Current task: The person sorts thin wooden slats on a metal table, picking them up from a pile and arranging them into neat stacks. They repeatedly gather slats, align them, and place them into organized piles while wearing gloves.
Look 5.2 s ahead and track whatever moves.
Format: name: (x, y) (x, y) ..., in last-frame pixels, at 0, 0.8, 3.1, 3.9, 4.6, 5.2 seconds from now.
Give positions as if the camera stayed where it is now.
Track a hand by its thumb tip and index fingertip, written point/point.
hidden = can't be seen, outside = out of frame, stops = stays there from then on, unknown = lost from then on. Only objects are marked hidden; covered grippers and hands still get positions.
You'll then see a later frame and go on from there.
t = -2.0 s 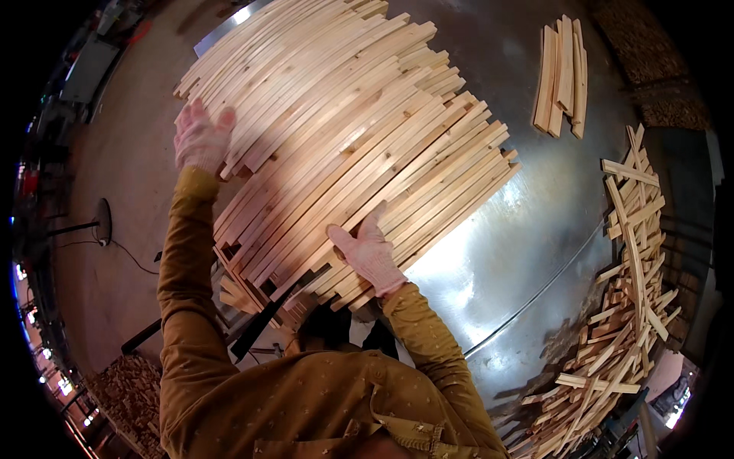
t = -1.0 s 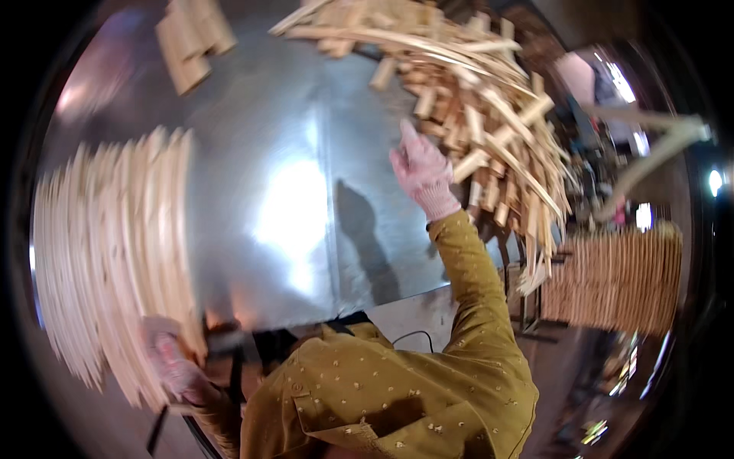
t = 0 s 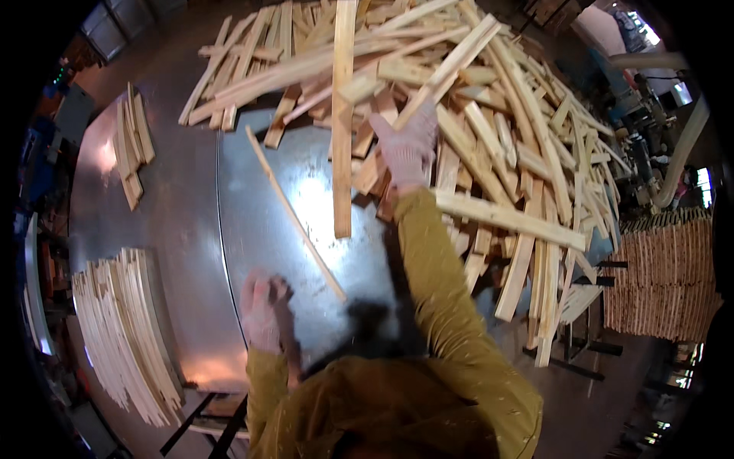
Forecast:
bunch of pale wooden slats: (296, 212) (251, 303) (183, 283) (156, 283) (190, 270) (197, 284)
thin wooden slat: (343, 115) (267, 249) (192, 263) hidden hidden hidden
long knotty wooden slat: hidden hidden hidden (306, 343) (272, 370) (280, 368)
long pale wooden slat: hidden hidden hidden hidden (328, 307) (291, 335)
left hand: (259, 282)/(263, 270) (263, 284)/(271, 281) (217, 319)/(199, 315) (189, 340)/(163, 325) (214, 324)/(182, 307) (229, 347)/(193, 329)
right hand: (384, 115)/(432, 94) (317, 310)/(313, 286) (220, 263)/(228, 261) (295, 371)/(284, 364) (309, 314)/(315, 299) (299, 370)/(271, 354)

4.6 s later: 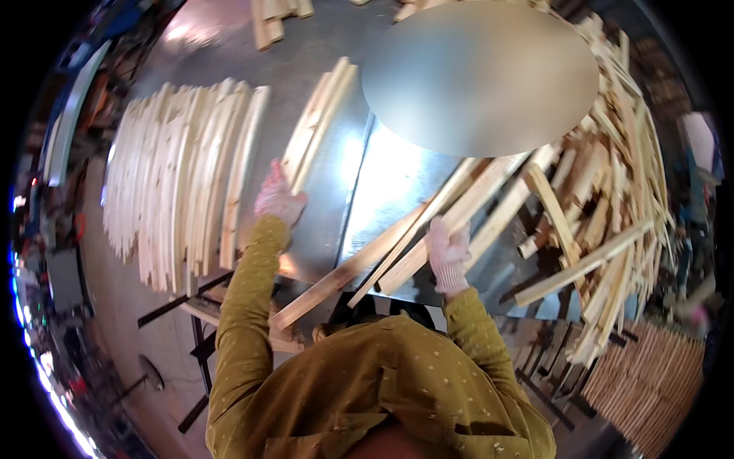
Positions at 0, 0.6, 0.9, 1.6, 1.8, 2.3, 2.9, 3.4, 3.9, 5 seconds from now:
bunch of pale wooden slats: (318, 124) (320, 142) (313, 140) (275, 162) (275, 162) (275, 162) (275, 162) (275, 162) (275, 162) (332, 178)
long knotty wooden slat: (356, 264) (366, 265) (394, 250) (351, 189) (267, 174) (245, 160) (288, 154) (299, 156) (239, 207) (231, 285)
long pale wooden slat: (450, 224) (403, 234) (359, 295) (374, 255) (399, 256) (471, 90) (346, 158) (342, 172) (300, 177) (245, 264)
left hand: (303, 193)/(272, 162) (305, 224)/(270, 190) (299, 224)/(264, 190) (336, 263)/(346, 243) (271, 246)/(279, 226) (246, 192)/(242, 186) (279, 205)/(267, 194) (296, 215)/(278, 197) (252, 188)/(238, 158) (291, 305)/(274, 291)
right hand: (434, 221)/(442, 211) (384, 275)/(365, 246) (366, 291)/(350, 286) (387, 239)/(387, 226) (467, 214)/(465, 210) (485, 232)/(492, 220) (304, 241)/(328, 220) (326, 236)/(342, 216) (257, 221)/(277, 176) (345, 73)/(350, 51)

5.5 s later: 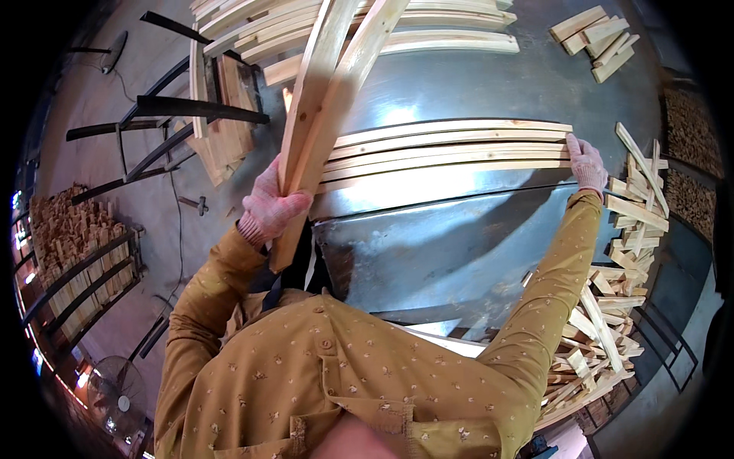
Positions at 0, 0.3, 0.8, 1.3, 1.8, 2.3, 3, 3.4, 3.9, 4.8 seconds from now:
bunch of pale wooden slats: (447, 149) (454, 147) (455, 153) (455, 153) (455, 153) (455, 153) (455, 153) (462, 110) (472, 115) (460, 95)
long knotty wooden slat: (312, 92) (347, 89) (241, 50) (331, 26) (67, 143) (222, 84) hidden hidden hidden hidden
long pale wooden slat: (342, 98) (377, 98) (285, 66) (374, 66) (85, 123) (234, 89) hidden hidden hidden hidden
light wooden slat: (447, 140) (465, 131) (493, 146) (353, 70) (111, 131) (230, 84) hidden hidden hidden hidden
wide wooden slat: (469, 351) (469, 351) (469, 351) (469, 351) (469, 351) (469, 351) (469, 351) (469, 351) (494, 353) (464, 423)
left hand: (306, 200)/(304, 147) (311, 197)/(319, 151) (279, 170)/(287, 114) (357, 170)/(343, 94) (101, 167)/(107, 140) (226, 109)/(225, 111) (104, 97)/(103, 90) (376, 127)/(364, 94) (366, 152)/(377, 97) (371, 132)/(374, 75)
right hand: (570, 135)/(575, 143) (566, 136)/(571, 142) (584, 243)/(586, 228) (368, 239)/(378, 208) (151, 177)/(145, 148) (186, 188)/(183, 175) (377, 175)/(427, 207) (368, 198)/(418, 206) (440, 317)/(453, 342) (449, 423)/(464, 410)

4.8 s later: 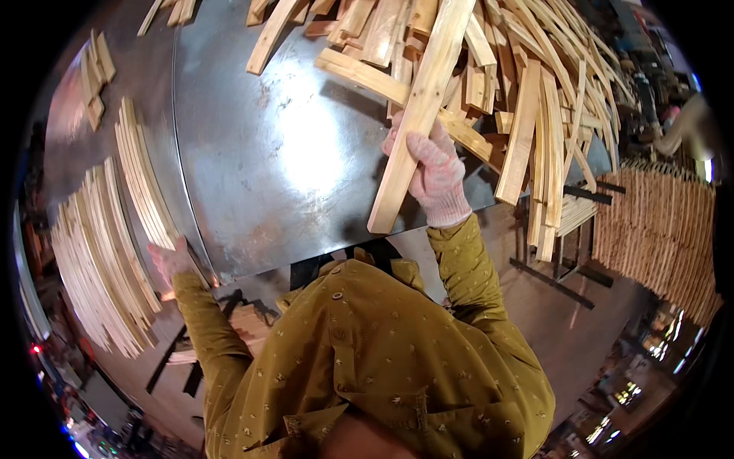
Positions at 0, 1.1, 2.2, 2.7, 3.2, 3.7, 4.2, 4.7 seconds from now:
bunch of pale wooden slats: (147, 184) (162, 237) stops
wide wooden slat: (422, 109) (162, 248) (207, 414) (153, 313) (179, 396) (188, 414) (217, 368) (198, 334)
slim wooden slat: hidden hidden (195, 209) (127, 293) (158, 393) (188, 414) (213, 363) hidden
slim wooden slat: hidden hidden (157, 197) (147, 256) (153, 201) (153, 201) (153, 201) hidden
left hand: (181, 238)/(147, 246) (170, 249)/(169, 245) (217, 403)/(213, 402) (150, 306)/(152, 280) (177, 400)/(171, 379) (192, 412)/(191, 401) (214, 360)/(218, 365) (207, 349)/(209, 351)
right hand: (414, 137)/(407, 110) (286, 20)/(336, 1) (198, 230)/(200, 210) (180, 260)/(182, 234) (167, 181)/(182, 162) (237, 389)/(202, 383) (268, 352)/(254, 340) (259, 350)/(241, 341)

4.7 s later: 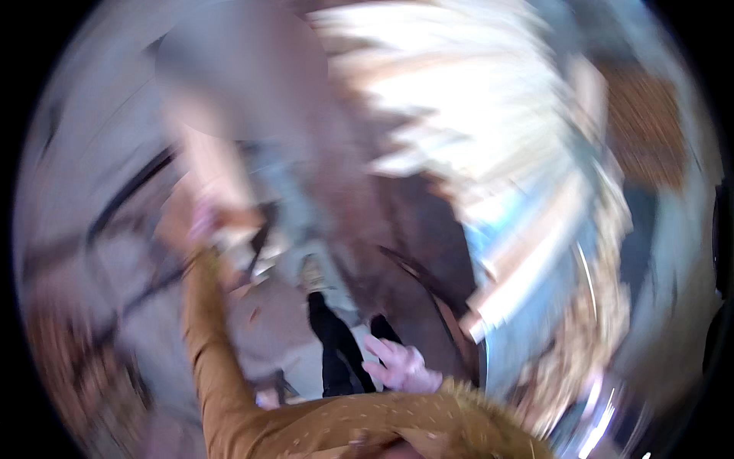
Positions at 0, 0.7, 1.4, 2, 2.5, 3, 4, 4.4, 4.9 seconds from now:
bunch of pale wooden slats: (528, 264) (528, 264) (495, 205) (490, 186) (479, 178) stops
long wooden slat: (573, 261) (567, 255) (530, 282) (542, 224) hidden hidden hidden hidden hidden
small bundle of wooden slats: hidden hidden hidden hidden (597, 238) (558, 279) (531, 278) (548, 258) (535, 256)
brownish wooden slat: hidden hidden hidden hidden hidden hidden (522, 308) (535, 293) (523, 289)
flat wooden slat: hidden hidden hidden hidden (576, 234) (588, 237) (581, 293) (566, 270) hidden
short wooden slat: hidden hidden hidden hidden hidden (572, 232) (531, 276) stops
left hand: (185, 192)/(172, 187) (510, 260)/(501, 210) (489, 243)/(486, 190) (479, 274)/(486, 226) (566, 247)/(571, 222) (571, 243)/(573, 234) (516, 309)/(502, 304) (528, 309)/(517, 306) (514, 308)/(505, 301)
right hand: (364, 367)/(363, 339) (553, 240)/(563, 232) (545, 236)/(532, 239) (564, 239)/(571, 242) (576, 254)/(586, 259) (553, 292)/(552, 292) (596, 274)/(588, 267) (551, 287)/(560, 284) (518, 299)/(525, 288)

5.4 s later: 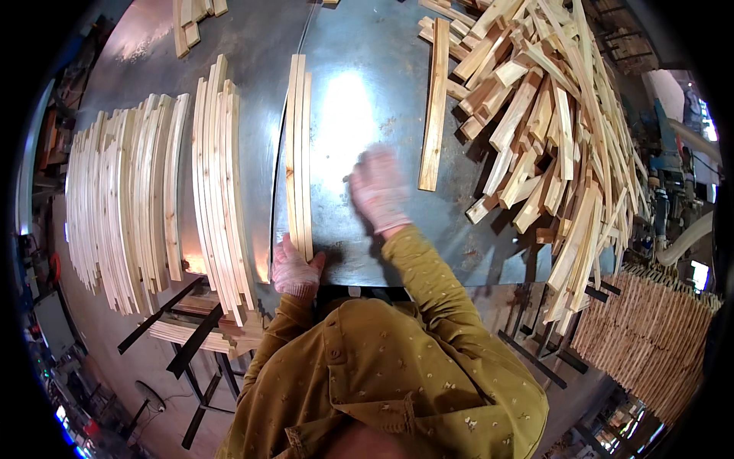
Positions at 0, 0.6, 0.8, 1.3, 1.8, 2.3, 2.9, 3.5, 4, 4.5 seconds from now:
bunch of pale wooden slats: (218, 184) (218, 184) (218, 184) (223, 200) (224, 222) stops
small bundle of wooden slats: (298, 161) (283, 178) (279, 169) (254, 185) hidden hidden hidden hidden hidden hidden
brownish wooden slat: (307, 166) (277, 194) (274, 186) hidden hidden hidden hidden hidden hidden hidden
short wooden slat: (434, 106) (355, 137) (315, 118) (298, 135) hidden hidden hidden hidden hidden hidden
reddish wooden slat: hidden hidden hidden hidden (253, 400) (427, 440) (415, 433) (248, 435) (196, 335) hidden
left hand: (318, 256)/(283, 235) (271, 240)/(305, 216) (272, 244)/(292, 238) (215, 265)/(198, 265) (276, 382)/(270, 382) (423, 437)/(418, 432) (425, 432)/(414, 423) (268, 428)/(267, 426) (209, 339)/(212, 336) (199, 338)/(176, 324)
right hand: (359, 175)/(382, 145) (329, 189)/(331, 188) (289, 199)/(305, 184) (264, 212)/(290, 190) (307, 349)/(279, 342) (340, 371)/(326, 377) (359, 376)/(348, 374) (332, 369)/(320, 363) (330, 338)/(329, 332) (315, 306)/(311, 292)

